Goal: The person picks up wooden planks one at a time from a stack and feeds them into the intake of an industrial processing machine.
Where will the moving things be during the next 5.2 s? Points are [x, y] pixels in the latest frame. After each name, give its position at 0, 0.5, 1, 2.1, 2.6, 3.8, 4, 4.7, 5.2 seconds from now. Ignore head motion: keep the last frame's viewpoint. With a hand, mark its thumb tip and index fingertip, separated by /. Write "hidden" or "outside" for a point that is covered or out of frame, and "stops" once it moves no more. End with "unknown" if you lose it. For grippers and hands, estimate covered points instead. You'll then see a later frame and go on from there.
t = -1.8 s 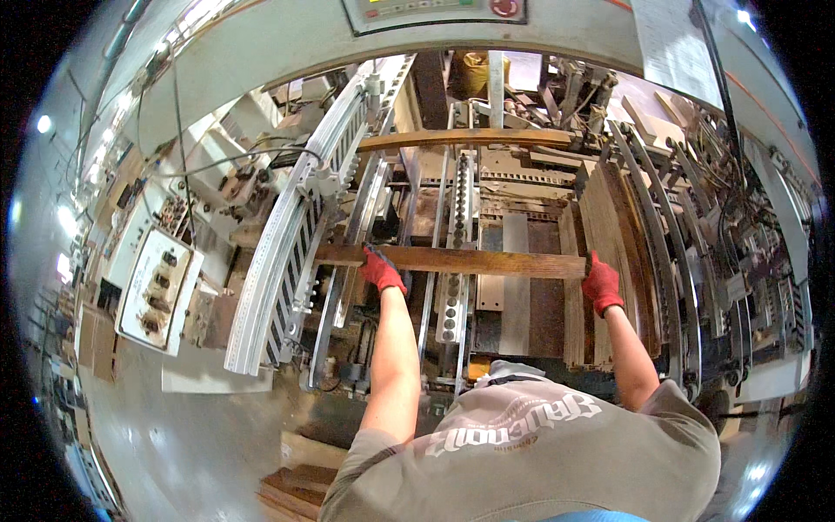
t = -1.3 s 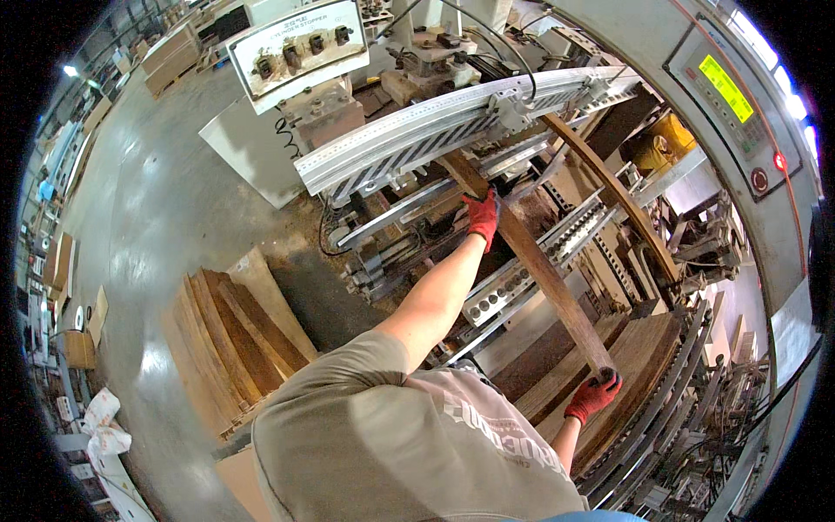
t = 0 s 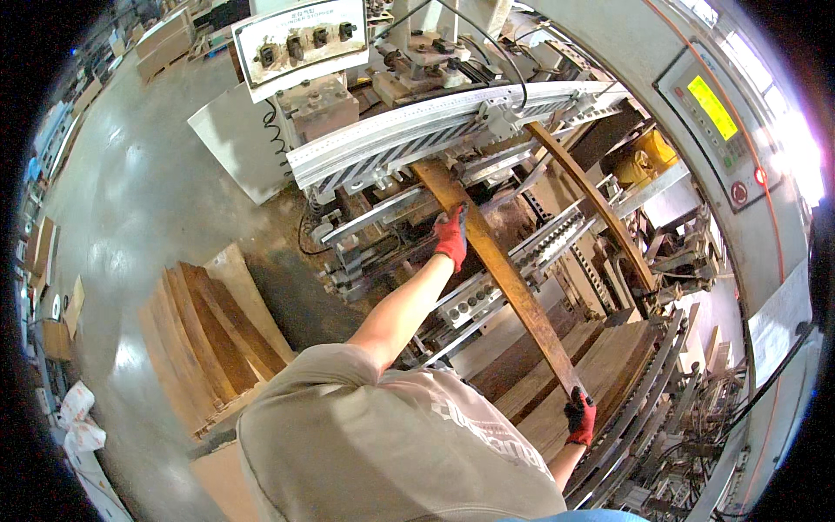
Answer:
long brown wooden plank: [504, 271] [516, 272] [509, 258] [512, 275] [508, 279] [507, 271] [495, 252] [508, 259] [506, 259]
left hand: [469, 224]/[447, 213] [472, 227]/[469, 210] [478, 196]/[469, 190] [475, 201]/[468, 200] [456, 192]/[457, 195] [472, 196]/[461, 205] [478, 201]/[459, 201] [482, 199]/[466, 206] [474, 194]/[459, 199]
right hand: [579, 391]/[576, 392] [584, 379]/[593, 372] [572, 390]/[585, 372] [572, 393]/[580, 387] [564, 394]/[581, 380] [567, 378]/[581, 367] [565, 370]/[579, 363] [562, 377]/[580, 374] [569, 366]/[589, 359]

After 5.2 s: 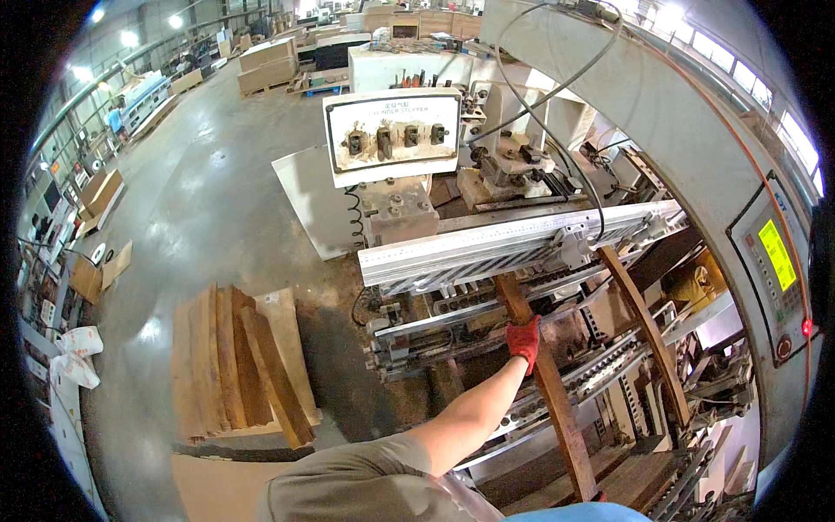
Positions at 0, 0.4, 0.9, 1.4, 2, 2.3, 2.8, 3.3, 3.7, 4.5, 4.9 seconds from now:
long brown wooden plank: [551, 385] [552, 392] [552, 398] [552, 403] [543, 392] [548, 395] [552, 420] [551, 419] [582, 476] outside outside
long brown wooden plank: hidden hidden hidden hidden hidden hidden hidden hidden [561, 477] [570, 416] [609, 471]
left hand: [536, 314]/[521, 316] [537, 316]/[520, 317] [537, 320]/[520, 322] [539, 323]/[522, 320] [521, 305]/[518, 308] [524, 305]/[529, 309] [516, 333]/[519, 327] [540, 350]/[539, 342] [533, 367]/[555, 368] [562, 439]/[567, 420] [585, 505]/[602, 482]
right hand: [581, 495]/[603, 492] [579, 500]/[603, 490] [573, 509]/[594, 501] [570, 510]/[595, 500] [569, 505]/[596, 493] [566, 505]/[595, 490] [564, 512]/[596, 500] outside/[583, 517] outside unknown

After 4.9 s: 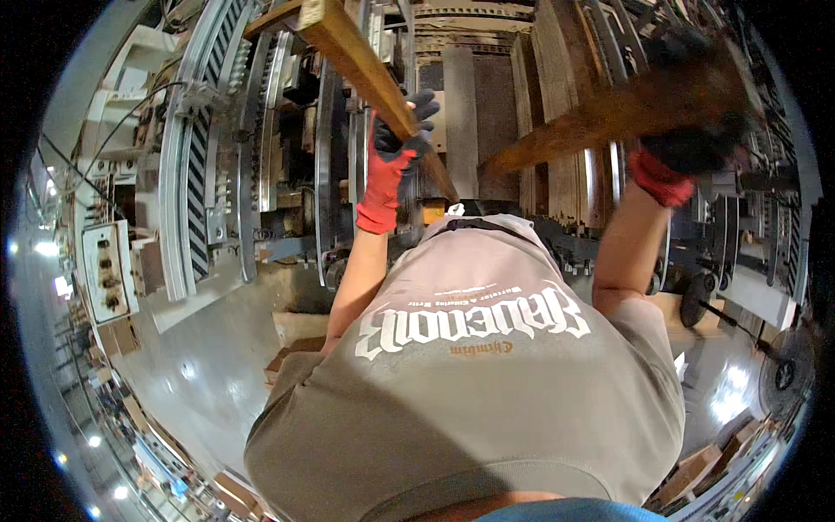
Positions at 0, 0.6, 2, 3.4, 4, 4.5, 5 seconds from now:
long brown wooden plank: [607, 117] [501, 44] [502, 125] [516, 111] [516, 111] [516, 111] hidden
long brown wooden plank: [385, 98] [486, 59] hidden hidden hidden hidden hidden
left hand: [424, 139]/[411, 105] [516, 128]/[474, 80] [371, 142]/[324, 126] [374, 136]/[340, 125] [370, 144]/[341, 140] [381, 259]/[345, 272] [418, 326]/[411, 336]
right hand: [692, 117]/[682, 78] [543, 48]/[524, 25] [534, 234]/[554, 221] [530, 161]/[532, 156] [423, 171]/[420, 166] [372, 258]/[346, 247] [342, 224]/[337, 211]

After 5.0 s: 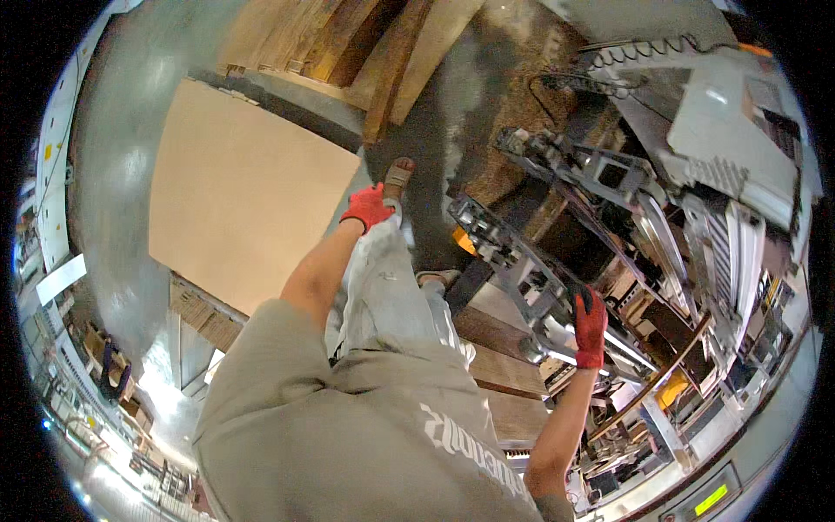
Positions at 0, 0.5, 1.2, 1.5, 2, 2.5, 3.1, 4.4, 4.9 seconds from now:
long brown wooden plank: [395, 59] [392, 60] [413, 49] [558, 113] [667, 331] [614, 337] [624, 344] [628, 354] [634, 358]
left hand: [394, 212]/[379, 185] [390, 129]/[359, 115] [404, 176]/[374, 159] [472, 315]/[462, 273] [637, 390]/[648, 346] [667, 274]/[652, 263] [673, 270]/[672, 254] [663, 298]/[656, 276] [672, 294]/[663, 268]
right hand: [577, 296]/[585, 288] [590, 321]/[603, 311] [570, 291]/[590, 282] [561, 314]/[600, 271] [540, 397]/[567, 394] [535, 394]/[560, 393] [541, 425]/[535, 422] [510, 431]/[521, 432] [521, 429]/[532, 430]

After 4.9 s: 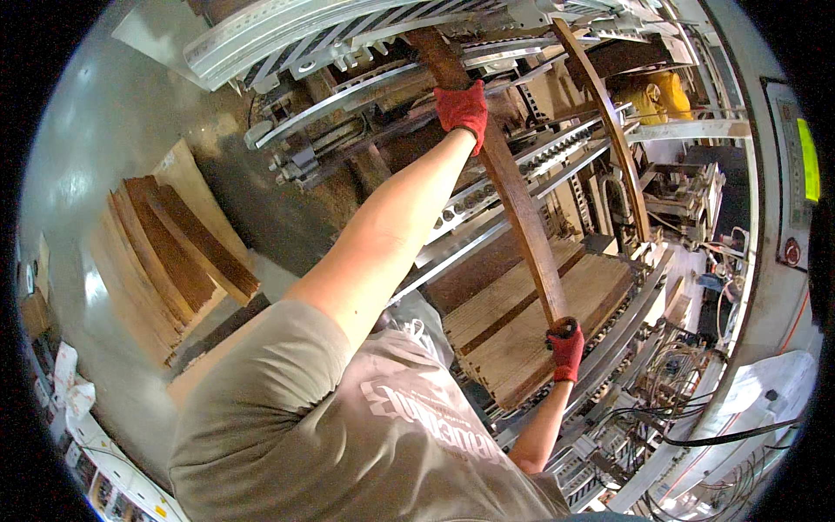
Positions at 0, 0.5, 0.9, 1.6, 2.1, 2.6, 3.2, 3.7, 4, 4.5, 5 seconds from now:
long brown wooden plank: [509, 183] [503, 186] [505, 193] [494, 212] [490, 207] [485, 192] [478, 173] [476, 166] [469, 167] [482, 184] [487, 192]
left hand: [479, 83]/[444, 86] [472, 94]/[437, 87] [468, 77]/[431, 87] [431, 56]/[410, 63] [428, 60]/[411, 67] [431, 72]/[417, 76] [436, 69]/[413, 72] [443, 77]/[419, 77] [411, 69]/[407, 70] [428, 72]/[413, 76] [433, 83]/[405, 73]
right hand: [548, 333]/[560, 322] [544, 339]/[556, 331] [544, 332]/[560, 323] [536, 320]/[557, 315] [540, 321]/[555, 316] [540, 324]/[554, 319] [534, 313]/[539, 321] [535, 309]/[543, 311] [537, 304]/[548, 302] [541, 316]/[555, 313] [539, 320]/[556, 315]

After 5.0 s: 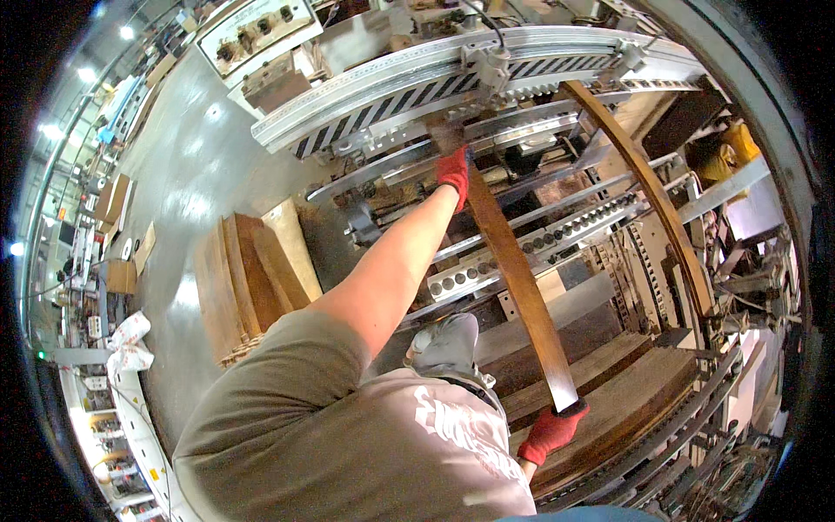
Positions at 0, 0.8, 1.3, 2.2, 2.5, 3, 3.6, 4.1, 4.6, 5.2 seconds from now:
long brown wooden plank: [511, 261] [515, 259] [492, 276] [504, 256] [515, 260] [512, 257] [505, 253] [501, 229] stops
left hand: [472, 164]/[452, 156] [453, 135]/[452, 145] [434, 157]/[431, 146] [450, 144]/[452, 151] [466, 149]/[475, 156] [471, 145]/[463, 158] [468, 153]/[462, 164] [477, 172]/[471, 158] [479, 157]/[465, 171] [472, 160]/[464, 167]
right hand: [558, 403]/[580, 400] [558, 403]/[569, 400] [550, 420]/[566, 406] [547, 408]/[583, 389] [550, 416]/[578, 400] [554, 419]/[582, 402] [552, 420]/[584, 404] [548, 387]/[563, 377] [546, 383]/[565, 371] [546, 377]/[563, 367]

